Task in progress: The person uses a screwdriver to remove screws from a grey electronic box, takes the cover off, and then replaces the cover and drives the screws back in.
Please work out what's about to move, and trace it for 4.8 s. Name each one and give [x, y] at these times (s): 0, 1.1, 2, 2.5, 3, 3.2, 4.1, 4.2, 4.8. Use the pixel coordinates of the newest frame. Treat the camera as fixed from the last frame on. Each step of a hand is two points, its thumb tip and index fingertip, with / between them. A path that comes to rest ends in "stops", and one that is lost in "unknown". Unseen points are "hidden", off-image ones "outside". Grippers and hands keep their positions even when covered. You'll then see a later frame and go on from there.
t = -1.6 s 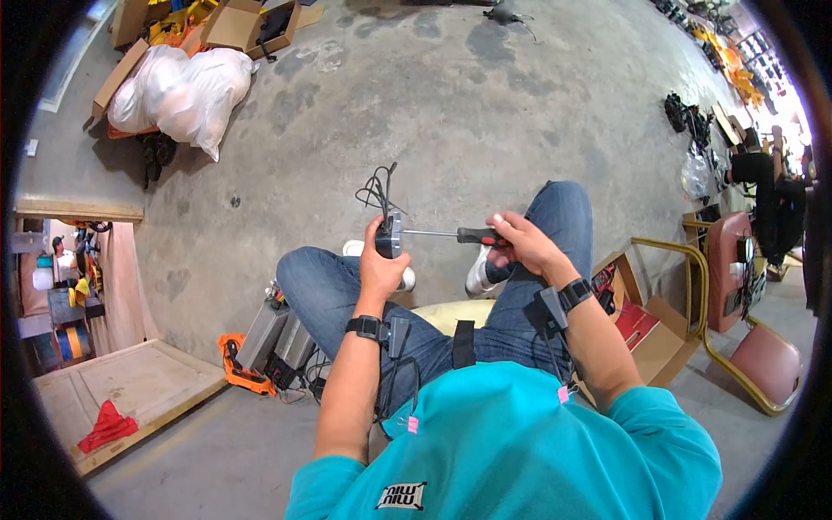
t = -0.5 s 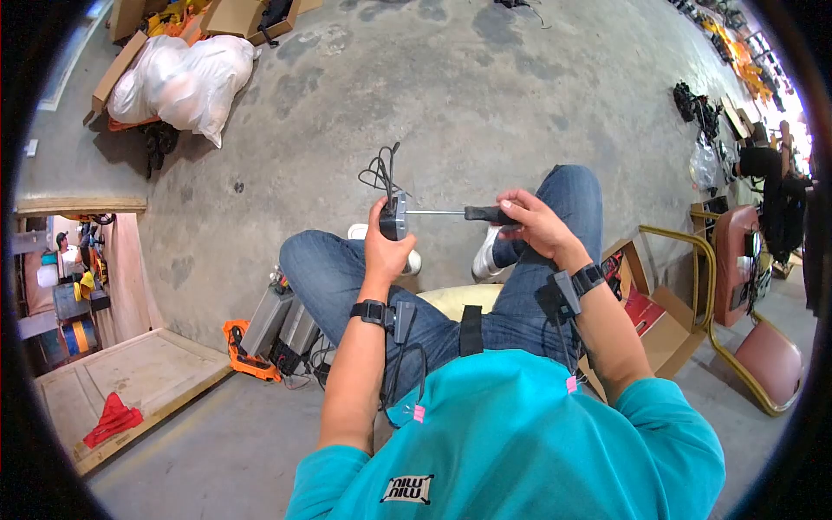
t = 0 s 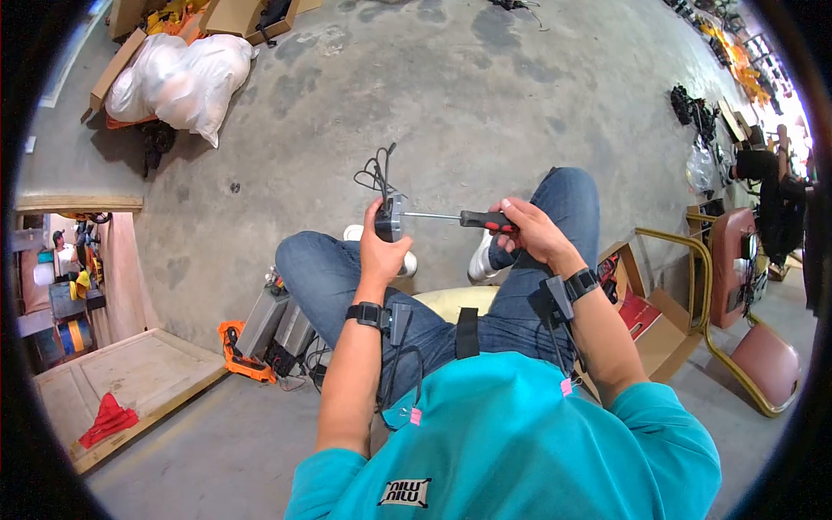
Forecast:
grey electronic box with black cables: [389, 220] [390, 225] [392, 236] [392, 234] [392, 235] [393, 236] [405, 230] [409, 231] [394, 199]
screwdriver with black and red handle: [465, 218] [471, 209] [472, 215] [474, 217] [476, 214] [476, 213] [510, 184] [512, 186] [543, 182]
left hand: [407, 236]/[386, 200] [392, 229]/[379, 202] [383, 241]/[398, 211] [383, 241]/[403, 208] [384, 239]/[400, 209] [385, 239]/[402, 209] [403, 232]/[418, 207] [404, 232]/[417, 207] [394, 202]/[397, 183]
right hand: [499, 217]/[492, 217] [505, 202]/[499, 204] [509, 203]/[501, 209] [506, 205]/[501, 211] [509, 203]/[503, 208] [510, 203]/[503, 209] [534, 198]/[519, 207] [531, 204]/[518, 208] [529, 197]/[531, 203]

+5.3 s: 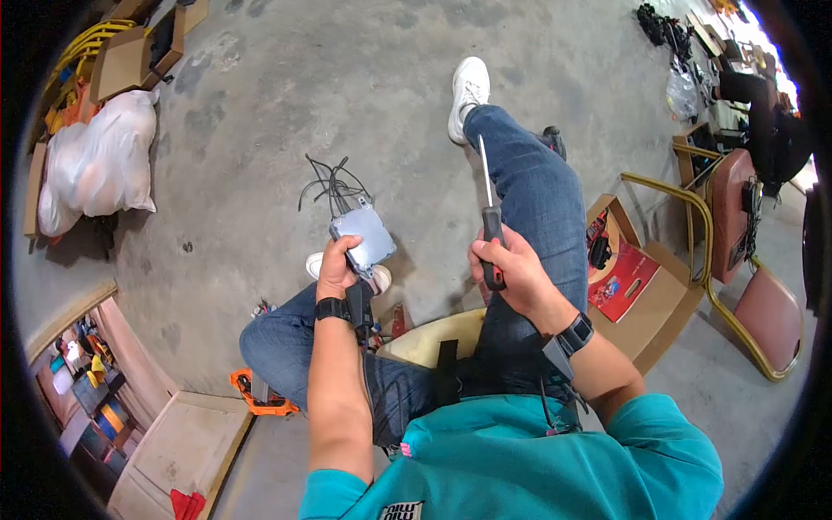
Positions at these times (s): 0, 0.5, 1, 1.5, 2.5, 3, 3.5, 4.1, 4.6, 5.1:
grey electronic box with black cables: [364, 237] [367, 232] [321, 254] [304, 308] [307, 338] [312, 343] [315, 352] [321, 347] [319, 356] [352, 329]
left hand: [355, 235]/[361, 221] [358, 233]/[366, 218] [313, 261]/[323, 225] [294, 322]/[296, 270] [298, 359]/[290, 287] [304, 367]/[293, 287] [305, 377]/[292, 299] [309, 369]/[303, 295] [312, 377]/[302, 305] [343, 345]/[346, 297]
right hand: [477, 242]/[481, 246] [472, 245]/[475, 250] [495, 221]/[469, 232] [497, 225]/[479, 238] [502, 224]/[483, 238] [502, 224]/[484, 240] [497, 225]/[478, 240] [495, 220]/[477, 235] [494, 217]/[477, 234] [486, 232]/[470, 233]

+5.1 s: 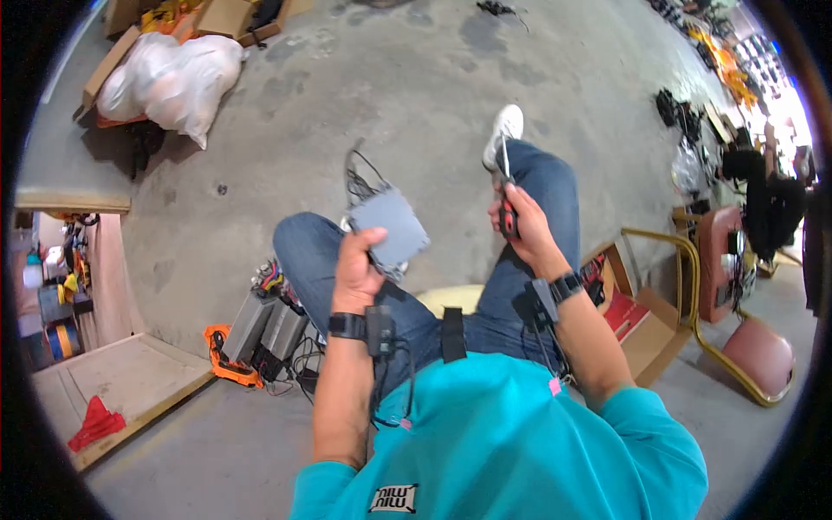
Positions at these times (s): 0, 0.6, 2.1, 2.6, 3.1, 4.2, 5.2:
grey electronic box with black cables: [389, 229] [405, 230] [414, 234] [412, 236] [407, 230] [424, 197] [384, 219]
screwdriver with black and red handle: [507, 185] [485, 207] [442, 225] [443, 225] [445, 231] [473, 211] [467, 208]
left hand: [379, 233]/[392, 206] [411, 240]/[402, 196] [413, 230]/[402, 205] [409, 226]/[405, 206] [395, 219]/[403, 205] [379, 233]/[400, 199] [389, 217]/[386, 198]
right hand: [509, 185]/[496, 190] [456, 219]/[464, 216] [418, 249]/[424, 206] [421, 250]/[423, 205] [421, 256]/[424, 212] [456, 196]/[450, 203] [457, 221]/[459, 201]

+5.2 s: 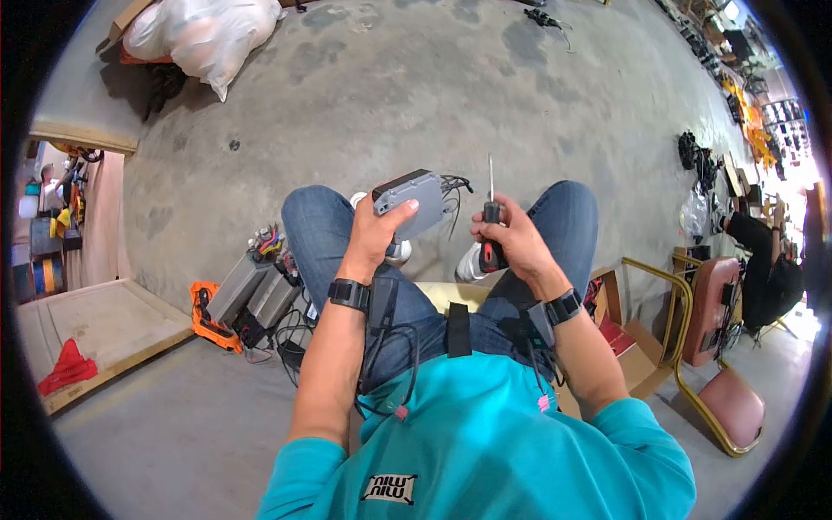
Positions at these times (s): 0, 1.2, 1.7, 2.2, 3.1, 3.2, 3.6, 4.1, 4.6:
screwdriver with black and red handle: [491, 209] [475, 222] [478, 225] [475, 215] [474, 209] stops
left hand: [417, 203]/[415, 183] [413, 206]/[399, 182] [415, 210]/[403, 182] [410, 211]/[395, 183] stops
right hand: [481, 221]/[484, 201] [495, 236]/[488, 223] [504, 227]/[492, 230] [507, 217]/[497, 212] [521, 199]/[509, 199] [512, 206]/[506, 204] [513, 204]/[506, 201] [504, 222]/[499, 216] [517, 201]/[505, 201]

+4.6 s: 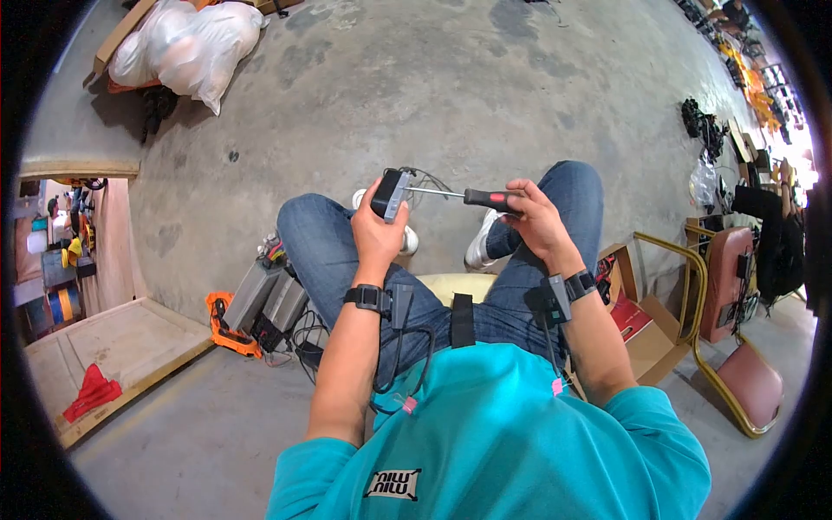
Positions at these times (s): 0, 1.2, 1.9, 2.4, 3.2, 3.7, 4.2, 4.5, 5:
grey electronic box with black cables: [390, 194] [387, 194] [388, 194] [385, 194] [380, 191] [431, 214] [433, 206] [436, 196] [453, 186]
screwdriver with black and red handle: [469, 196] [469, 196] [468, 198] [467, 200] [482, 190] [483, 192] [484, 200] [496, 182] [506, 171]
left hand: [404, 205]/[383, 179] [399, 205]/[376, 181] [399, 201]/[375, 177] [401, 202]/[378, 177] [396, 199]/[373, 177] [434, 230]/[431, 194] [436, 224]/[430, 189] [437, 210]/[434, 188] [455, 199]/[456, 180]
right hand: [514, 186]/[502, 187] [512, 193]/[505, 183] [509, 189]/[500, 189] [501, 212]/[498, 198] [517, 196]/[512, 191] [519, 198]/[513, 193] [519, 203]/[515, 200] [530, 194]/[526, 189] [537, 187]/[534, 183]

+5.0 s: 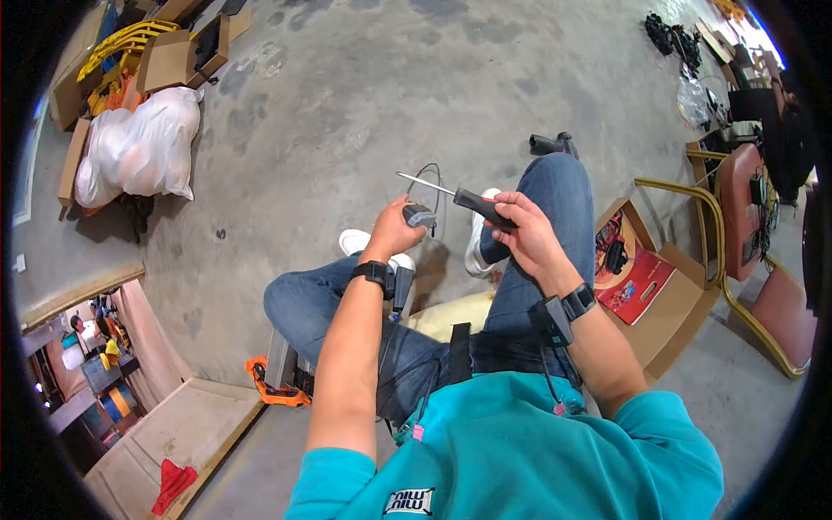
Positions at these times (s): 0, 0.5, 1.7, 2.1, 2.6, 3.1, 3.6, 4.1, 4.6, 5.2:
grey electronic box with black cables: [419, 217] [411, 219] [278, 323] [281, 328] [296, 309] [341, 275] [345, 264] stops
screwdriver with black and red handle: [460, 196] [464, 190] [459, 196] [467, 192] [461, 197] [439, 246] [418, 267] stops
left hand: [424, 231]/[421, 208] [421, 233]/[415, 213] [268, 329]/[256, 306] [269, 339]/[255, 305] [294, 313]/[277, 289] [353, 280]/[333, 261] [360, 272]/[335, 252] stops
right hand: [499, 203]/[496, 197] [504, 200]/[498, 194] [496, 202]/[491, 195] [505, 200]/[501, 193] [499, 205]/[496, 195] [475, 241]/[468, 233] [452, 264]/[446, 255] [453, 256]/[448, 258] [459, 248]/[462, 271] [451, 258]/[450, 260]

